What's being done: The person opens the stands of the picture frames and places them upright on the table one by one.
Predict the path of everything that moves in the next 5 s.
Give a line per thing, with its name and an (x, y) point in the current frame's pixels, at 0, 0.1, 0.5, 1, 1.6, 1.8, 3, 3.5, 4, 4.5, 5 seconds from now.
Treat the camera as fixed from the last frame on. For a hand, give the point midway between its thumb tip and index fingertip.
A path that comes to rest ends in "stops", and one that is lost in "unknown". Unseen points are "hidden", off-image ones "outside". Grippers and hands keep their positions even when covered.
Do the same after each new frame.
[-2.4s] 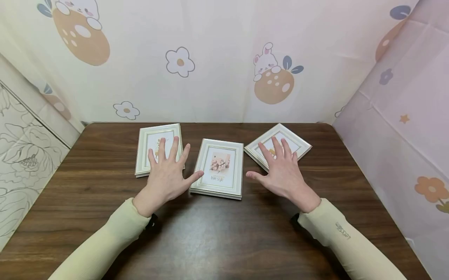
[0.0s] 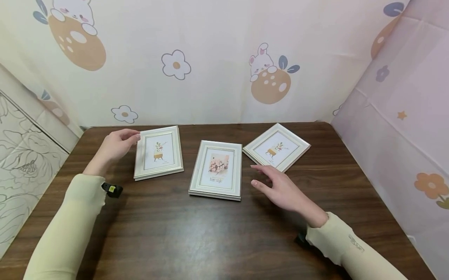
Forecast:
left hand: (145, 134) (144, 133) (143, 130) (142, 133) (148, 135) (147, 136) (144, 136) (141, 133) (138, 129) (136, 124) (133, 121)
right hand: (259, 175) (259, 176) (258, 182) (256, 189) (258, 182) (262, 177) (277, 165) (274, 168) (273, 172) (269, 177) (265, 182)

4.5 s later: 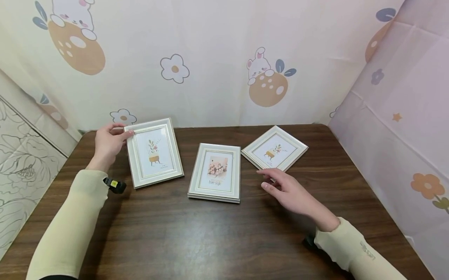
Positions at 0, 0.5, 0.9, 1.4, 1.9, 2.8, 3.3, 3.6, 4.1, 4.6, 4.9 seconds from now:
white picture frame with plant print: (154, 153) (154, 152) (153, 152) (152, 153) (156, 159) (169, 172) (174, 176) (176, 177) (180, 182) (184, 182) (184, 183)
left hand: (135, 127) (132, 124) (131, 124) (127, 125) (129, 125) (154, 130) (162, 129) (165, 129) (172, 131) (174, 134) (175, 135)
right hand: (267, 179) (264, 184) (262, 187) (259, 187) (260, 176) (235, 172) (223, 177) (214, 177) (201, 181) (198, 183) (197, 184)

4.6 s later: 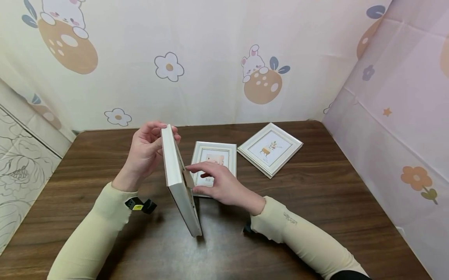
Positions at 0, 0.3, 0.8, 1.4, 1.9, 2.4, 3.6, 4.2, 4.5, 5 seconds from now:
white picture frame with plant print: (180, 180) (181, 181) (179, 181) (176, 184) (173, 185) (171, 181) (153, 153) (148, 140) stops
left hand: (170, 132) (170, 133) (169, 133) (169, 135) (169, 136) (163, 133) (127, 120) (121, 113) stops
right hand: (195, 181) (194, 182) (196, 181) (200, 181) (201, 182) (213, 175) (255, 175) (260, 169) stops

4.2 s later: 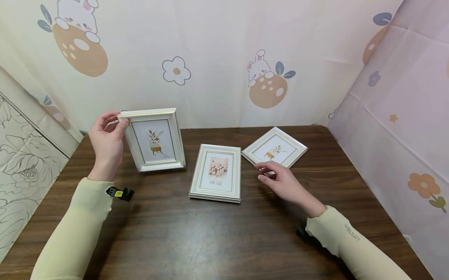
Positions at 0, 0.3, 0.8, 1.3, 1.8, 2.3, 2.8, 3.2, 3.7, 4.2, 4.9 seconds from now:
left hand: (129, 115) (126, 114) (126, 115) (124, 116) (121, 131) (148, 145) (186, 154) (203, 151) (210, 146) stops
right hand: (264, 172) (265, 173) (266, 173) (270, 170) (275, 166) (278, 164) (282, 159) (283, 159) (281, 161) (279, 164) (278, 169)

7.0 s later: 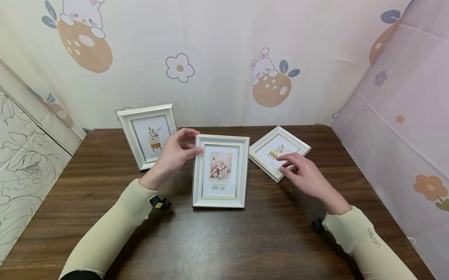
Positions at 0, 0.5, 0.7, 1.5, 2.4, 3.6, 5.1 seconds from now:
white picture frame with pink bouquet print: (220, 171) (221, 170) (221, 169) (220, 167) (213, 179) (210, 184) (205, 185)
left hand: (207, 142) (206, 139) (205, 137) (201, 132) (200, 132) (203, 133) (203, 135)
right hand: (286, 165) (284, 167) (283, 168) (277, 173) (259, 189) (232, 188) (245, 183)

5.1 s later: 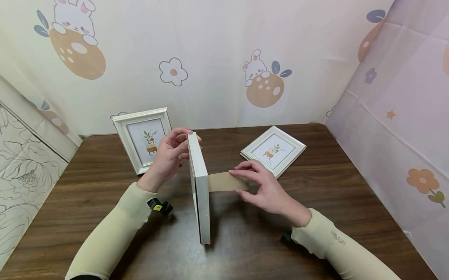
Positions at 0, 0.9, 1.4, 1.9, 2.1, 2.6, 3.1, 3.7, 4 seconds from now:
white picture frame with pink bouquet print: (200, 187) (200, 187) (200, 178) (206, 169) (209, 165) (213, 156) (213, 147) (212, 140) (212, 140)
left hand: (197, 137) (197, 137) (191, 132) (189, 128) (190, 127) (192, 126) (193, 120) (194, 115) (194, 116)
right hand: (240, 183) (239, 183) (245, 180) (259, 177) (262, 176) (269, 169) (269, 173) (267, 177) (267, 177)

